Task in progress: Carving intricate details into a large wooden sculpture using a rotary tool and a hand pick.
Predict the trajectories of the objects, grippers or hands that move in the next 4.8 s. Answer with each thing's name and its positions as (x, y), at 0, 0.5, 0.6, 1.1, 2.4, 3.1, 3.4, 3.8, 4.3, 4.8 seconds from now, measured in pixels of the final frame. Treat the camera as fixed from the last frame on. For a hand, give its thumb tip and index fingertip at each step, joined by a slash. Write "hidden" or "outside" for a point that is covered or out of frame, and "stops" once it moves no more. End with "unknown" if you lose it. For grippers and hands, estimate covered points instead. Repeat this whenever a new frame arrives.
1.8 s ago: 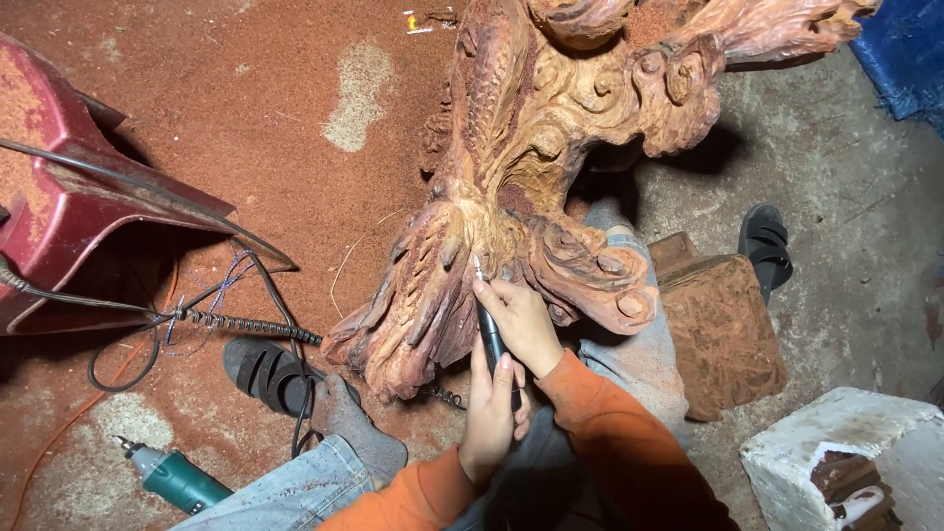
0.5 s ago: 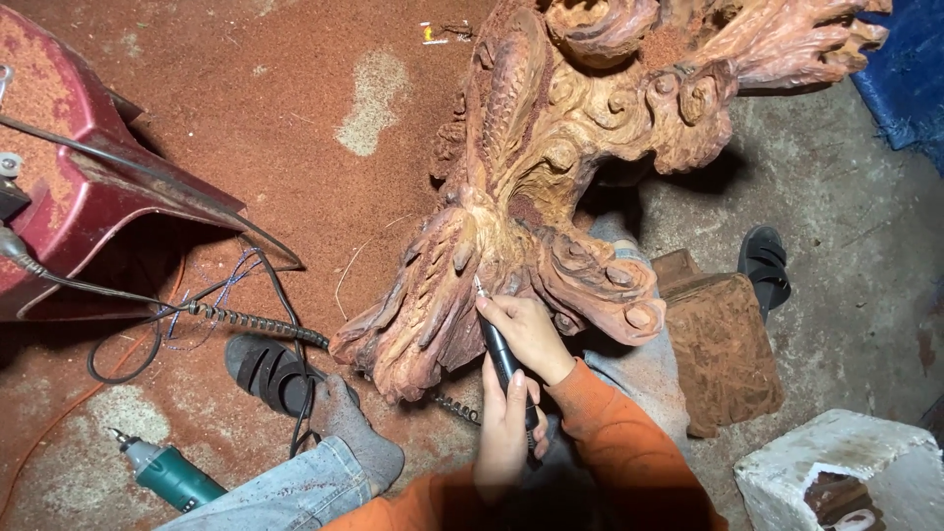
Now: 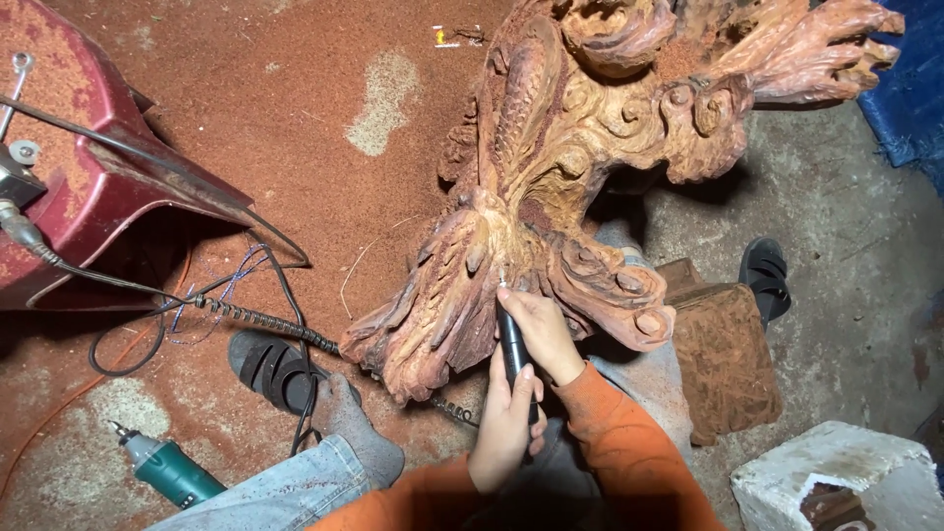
black rotary carving handpiece: (513, 348) (499, 361) (498, 361) (493, 361) (504, 348) (483, 367) (486, 364) (478, 363) (475, 363) (464, 363)
left hand: (526, 372)/(511, 336) (513, 383)/(508, 358) (509, 382)/(510, 363) (503, 381)/(504, 361) (513, 369)/(507, 345) (491, 385)/(495, 376) (494, 381)/(499, 376) (482, 380)/(486, 376) (480, 383)/(484, 374) (470, 386)/(468, 369)
right hand: (503, 292)/(499, 325) (489, 311)/(505, 339) (490, 311)/(507, 338) (487, 311)/(505, 338) (501, 294)/(496, 326) (476, 316)/(494, 341) (484, 309)/(494, 338) (481, 310)/(489, 341) (476, 313)/(489, 347) (465, 314)/(481, 347)

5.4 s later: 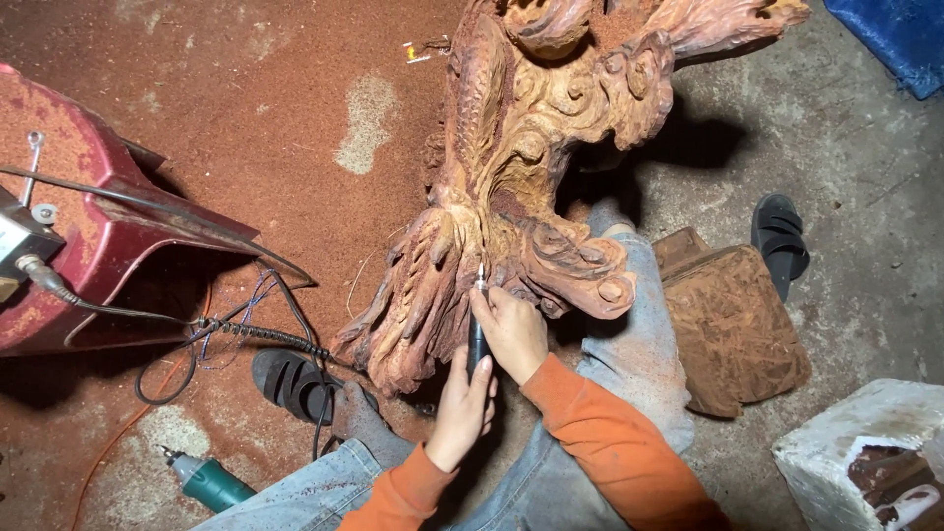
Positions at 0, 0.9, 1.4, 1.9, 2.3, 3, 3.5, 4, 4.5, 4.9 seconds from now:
black rotary carving handpiece: (478, 344) (480, 339) (480, 344) (478, 347) (480, 342) (488, 335) (495, 330) (487, 338) (491, 338) (478, 358)
left hand: (486, 361)/(486, 356) (486, 355)/(493, 352) (487, 356)/(496, 358) (487, 355)/(497, 358) (487, 354)/(497, 362) (490, 347)/(506, 354) (503, 342)/(517, 341) (496, 356)/(506, 351) (497, 356)/(506, 359) (485, 382)/(493, 384)
right hand: (474, 292)/(489, 322) (473, 288)/(487, 316) (471, 291)/(483, 314) (465, 291)/(479, 312) (471, 290)/(481, 310) (470, 279)/(487, 313) (476, 272)/(488, 306) (475, 281)/(483, 316) (486, 283)/(495, 318) (476, 309)/(483, 343)

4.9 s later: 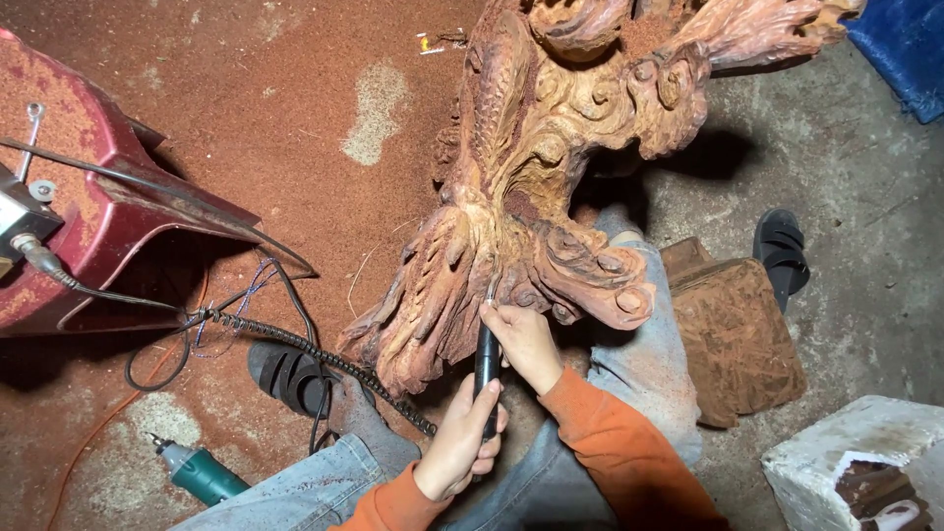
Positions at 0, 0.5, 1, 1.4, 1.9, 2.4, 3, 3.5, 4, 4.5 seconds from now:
black rotary carving handpiece: (487, 357) (462, 357) (429, 340) (436, 319) (446, 350) (504, 356) (509, 365) (512, 373) (528, 376) (522, 383)
left hand: (493, 382)/(501, 384) (468, 387)/(472, 386) (392, 381)/(409, 316) (407, 344)/(415, 300) (440, 395)/(424, 341) (526, 385)/(513, 361) (537, 391)/(523, 372) (541, 400)/(521, 377) (558, 405)/(554, 377) (556, 403)/(548, 377)
right hand: (486, 308)/(492, 342) (465, 314)/(474, 345) (452, 325)/(434, 336) (453, 306)/(432, 323) (455, 324)/(438, 334) (494, 316)/(491, 333) (495, 326)/(494, 342) (496, 334)/(497, 352) (498, 339)/(500, 343) (484, 343)/(491, 344)

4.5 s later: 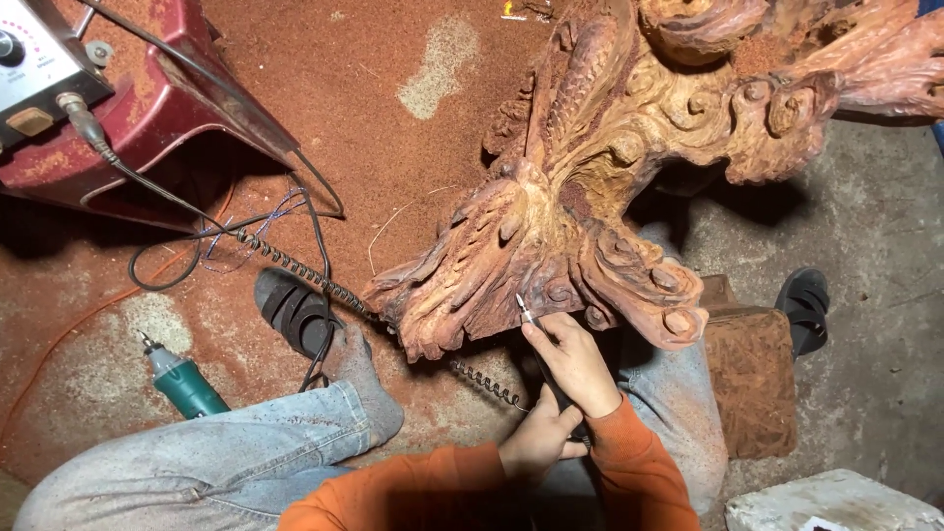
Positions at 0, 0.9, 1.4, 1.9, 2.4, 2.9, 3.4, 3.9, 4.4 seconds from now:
black rotary carving handpiece: (553, 378) (556, 380) (555, 380) (550, 376) (506, 364) (502, 363) (506, 354) (526, 339) (523, 350)
left hand: (582, 405)/(575, 377) (586, 415)/(583, 399) (583, 413)/(585, 399) (572, 409)/(570, 401) (513, 399)/(509, 395) (511, 393)/(508, 393) (517, 392)/(510, 380) (531, 359)/(530, 367) (529, 372)/(533, 378)
right hand: (528, 329)/(531, 331) (530, 331)/(535, 341) (526, 328)/(535, 343) (529, 319)/(536, 337) (519, 316)/(504, 336) (515, 309)/(503, 334) (524, 305)/(505, 327) (537, 286)/(527, 325) (527, 296)/(522, 334)

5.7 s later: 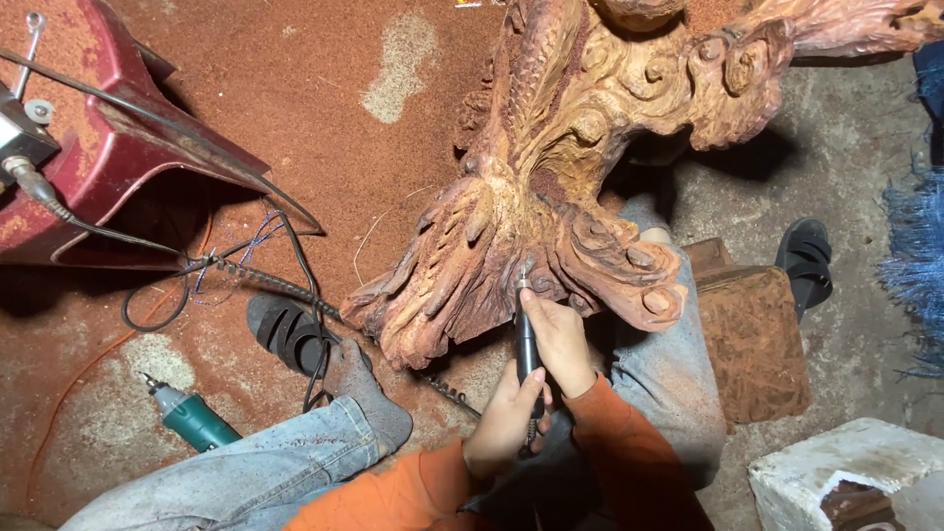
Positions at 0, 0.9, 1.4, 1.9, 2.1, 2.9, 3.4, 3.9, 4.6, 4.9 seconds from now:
black rotary carving handpiece: (527, 347) (542, 353) (543, 373) (551, 372) (551, 374) (551, 374) (549, 373) (542, 363) (530, 340) (530, 336)
left hand: (538, 374)/(542, 372) (559, 386)/(562, 381) (564, 395)/(567, 390) (573, 393)/(577, 382) (575, 395)/(578, 389) (576, 396)/(578, 384) (573, 394)/(579, 387) (565, 389)/(572, 390) (527, 361)/(548, 369) (529, 358)/(547, 367)
right hand: (526, 295)/(522, 330) (535, 309)/(530, 336) (527, 321)/(527, 350) (527, 323)/(526, 349) (526, 328)/(526, 354) (526, 327)/(527, 354) (524, 325)/(526, 353) (532, 313)/(525, 341) (538, 305)/(522, 327) (540, 301)/(521, 323)

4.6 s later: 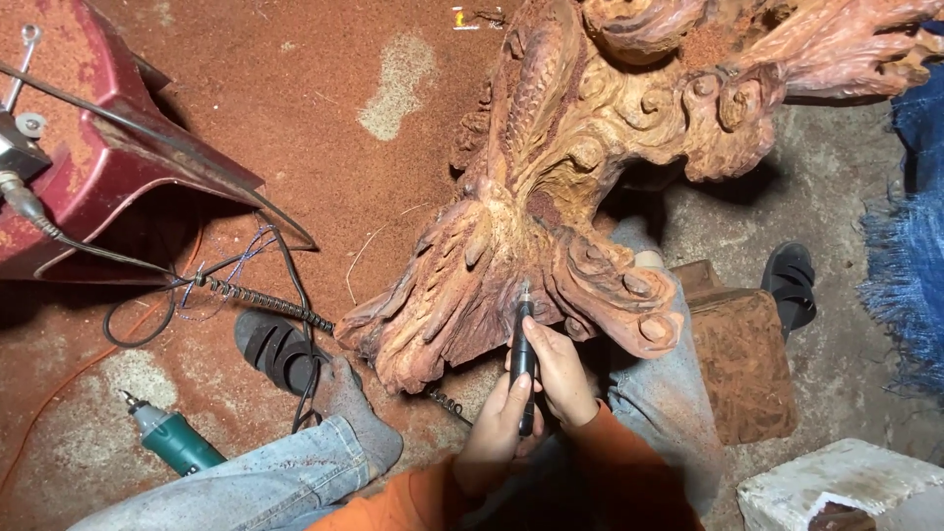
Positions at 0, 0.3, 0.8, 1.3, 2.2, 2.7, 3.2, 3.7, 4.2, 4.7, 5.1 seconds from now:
black rotary carving handpiece: (522, 358) (522, 354) (522, 350) (521, 359) (542, 366) (536, 367) (536, 377) (532, 373) (534, 379) (553, 384) (557, 378)
left hand: (519, 380)/(539, 388) (521, 377)/(538, 386) (521, 370)/(539, 383) (524, 386)/(541, 387) (561, 400)/(569, 389) (557, 400)/(566, 376) (560, 407)/(569, 385) (555, 403)/(565, 384) (556, 407)/(565, 390) (574, 404)/(588, 399) (583, 405)/(588, 386)
right hand: (531, 324)/(514, 346) (532, 320)/(513, 341) (532, 315)/(510, 336) (525, 325)/(509, 349) (535, 333)/(527, 357) (530, 333)/(521, 356) (526, 344)/(523, 368) (524, 339)/(519, 362) (522, 342)/(519, 368) (529, 349)/(539, 376) (541, 344)/(537, 364)

